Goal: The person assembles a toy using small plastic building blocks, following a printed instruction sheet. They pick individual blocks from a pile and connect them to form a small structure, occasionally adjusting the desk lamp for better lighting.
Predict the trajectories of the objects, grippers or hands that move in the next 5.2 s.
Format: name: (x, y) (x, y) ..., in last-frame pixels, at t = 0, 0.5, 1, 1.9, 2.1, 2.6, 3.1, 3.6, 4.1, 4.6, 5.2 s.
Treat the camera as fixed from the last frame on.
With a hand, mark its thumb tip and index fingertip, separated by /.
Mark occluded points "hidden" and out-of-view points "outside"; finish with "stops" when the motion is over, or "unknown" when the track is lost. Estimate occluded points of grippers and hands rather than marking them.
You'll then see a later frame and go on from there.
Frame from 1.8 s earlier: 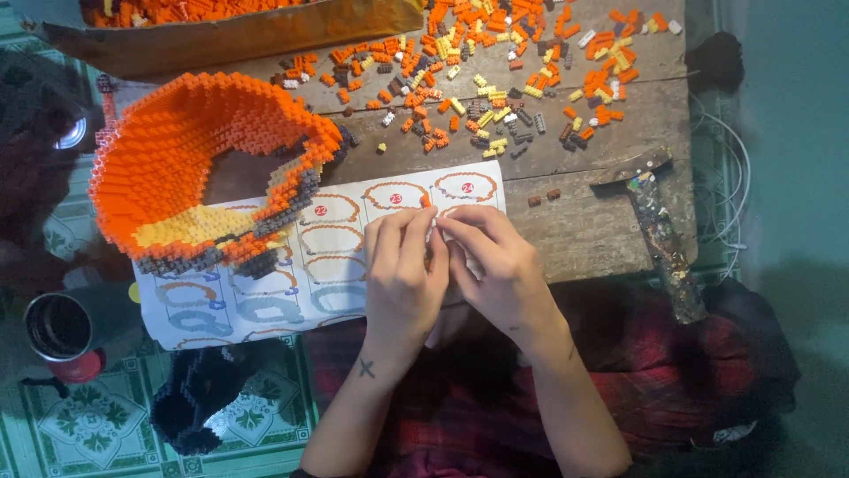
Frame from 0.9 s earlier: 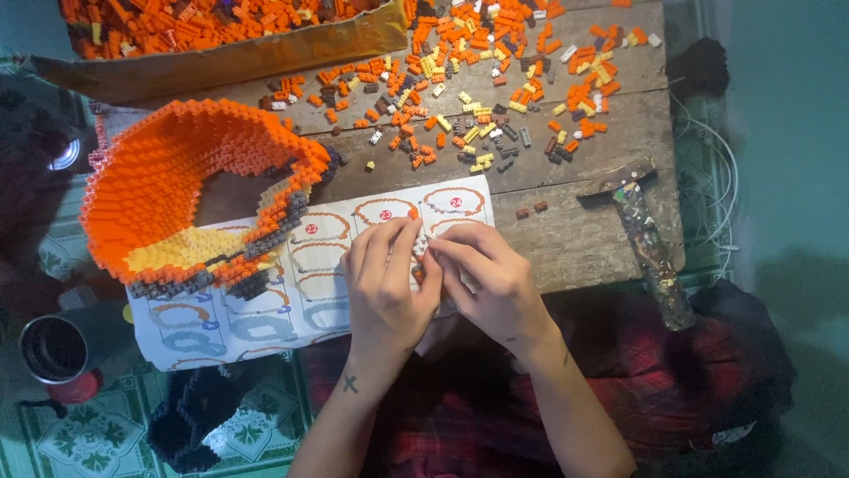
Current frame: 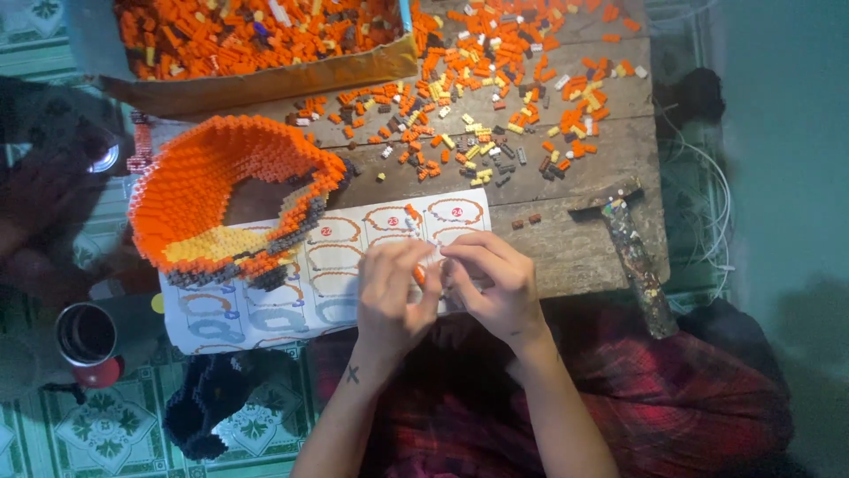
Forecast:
orange and white block strip: (419, 263) (421, 265) (414, 250) (413, 234) (413, 233) (418, 234) (410, 234) (410, 240) (443, 220) (470, 247) (470, 253)
left hand: (436, 259)/(436, 244) (447, 311)/(447, 297) (280, 149)/(281, 133) outside outside (269, 93)/(275, 61) (396, 241)/(398, 236) stops
right hand: (449, 258)/(440, 255) (454, 254)/(445, 250) (450, 255)/(445, 234) (452, 240)/(448, 223) (451, 237)/(448, 221) (452, 247)/(445, 231) (436, 239)/(425, 233) (458, 182)/(448, 175) (441, 227)/(430, 209) (474, 257)/(454, 240) (452, 242)/(447, 234)

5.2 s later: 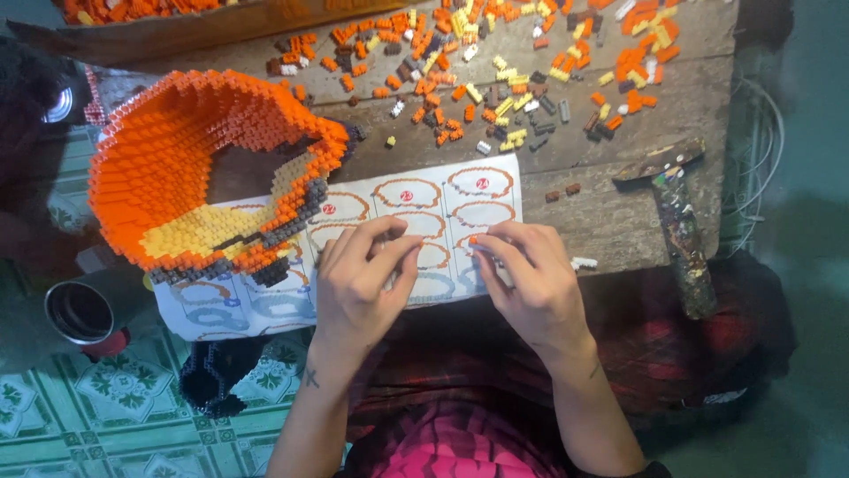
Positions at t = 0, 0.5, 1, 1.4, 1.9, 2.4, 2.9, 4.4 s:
orange and white block strip: (501, 260) (504, 253) (490, 256) (488, 258) (485, 258) (428, 303) (406, 295) (432, 301)
small orange block: (419, 243) (446, 248) (452, 248) (451, 249) hidden hidden hidden hidden
left hand: (419, 244)/(420, 241) (447, 246)/(444, 243) (452, 252)/(447, 248) (453, 253)/(446, 248) (451, 254)/(445, 248) (393, 260)/(391, 237) (397, 263)/(401, 241) (441, 270)/(445, 251)
right hand: (480, 243)/(476, 238) (482, 242)/(470, 242) (465, 249)/(455, 248) (463, 250)/(454, 249) (468, 253)/(451, 251) (474, 189)/(472, 173) (470, 130)/(463, 119) (513, 253)/(516, 236)

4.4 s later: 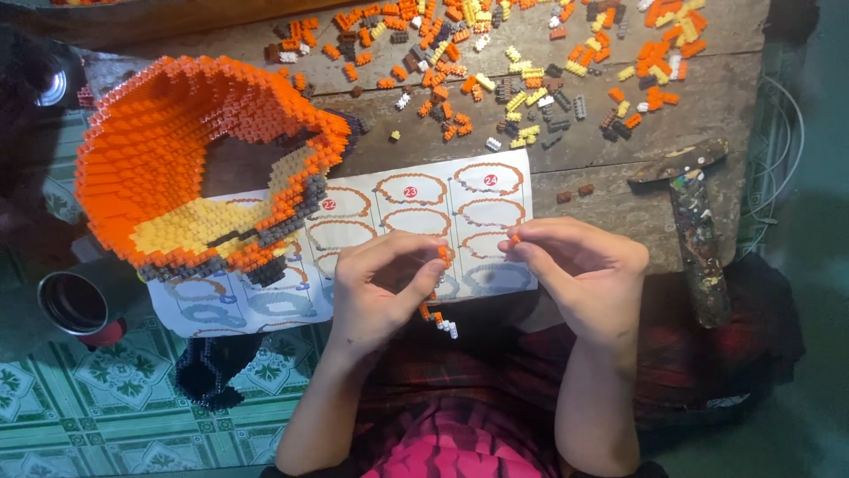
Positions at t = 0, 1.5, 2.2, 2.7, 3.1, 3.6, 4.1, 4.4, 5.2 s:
orange and white block strip: (430, 300) (429, 309) (448, 278) (428, 249) (439, 266) (446, 248) (441, 234) stops
small orange block: (513, 240) (453, 254) hidden hidden hidden hidden hidden hidden hidden
left hand: (440, 267)/(445, 247) (449, 272)/(450, 257) (431, 255)/(426, 243) (420, 263)/(410, 223) (478, 335)/(482, 327) outside outside outside outside
right hand: (517, 249)/(521, 232) (463, 263)/(460, 251) (435, 306)/(446, 258) (438, 279)/(431, 220) (445, 295)/(419, 224) (437, 273)/(432, 215) (451, 255)/(443, 218) stops

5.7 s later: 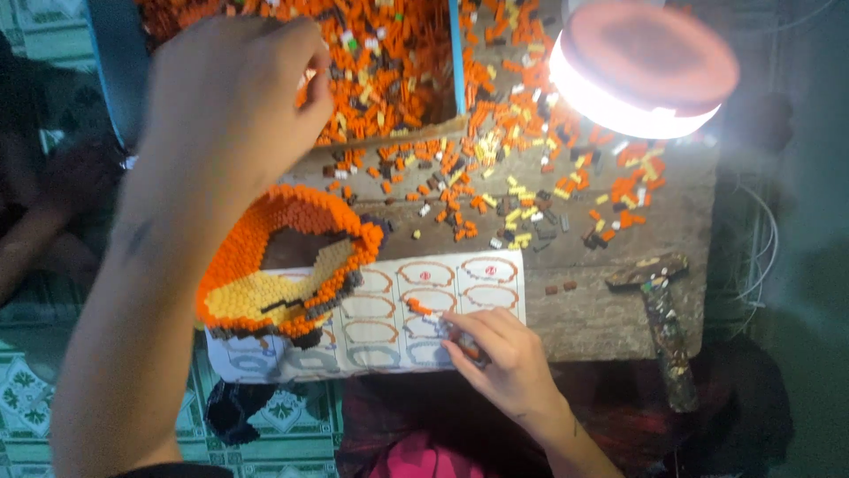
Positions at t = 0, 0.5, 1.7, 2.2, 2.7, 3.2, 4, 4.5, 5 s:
orange and white block strip: (456, 335) (462, 337) (485, 356) (492, 348) (492, 347) (487, 345) (435, 373) (425, 372) (428, 370)
small orange block: hidden hidden (456, 331) (457, 329) (457, 327) (457, 325) (428, 330) (434, 332) (443, 339)
left hand: (308, 85)/(301, 74) (397, 409)/(401, 386) (456, 327)/(453, 325) (450, 329)/(452, 319) (454, 329)/(454, 321) (457, 333)/(456, 315) (433, 343)/(437, 322) (436, 348)/(437, 327) (442, 348)/(449, 330)
right hand: (450, 350)/(446, 316) (473, 359)/(466, 338) (481, 357)/(480, 351) (492, 360)/(490, 350) (489, 361)/(490, 350) (489, 359)/(488, 349) (465, 357)/(459, 339) (464, 335)/(461, 320) (489, 337)/(489, 330)

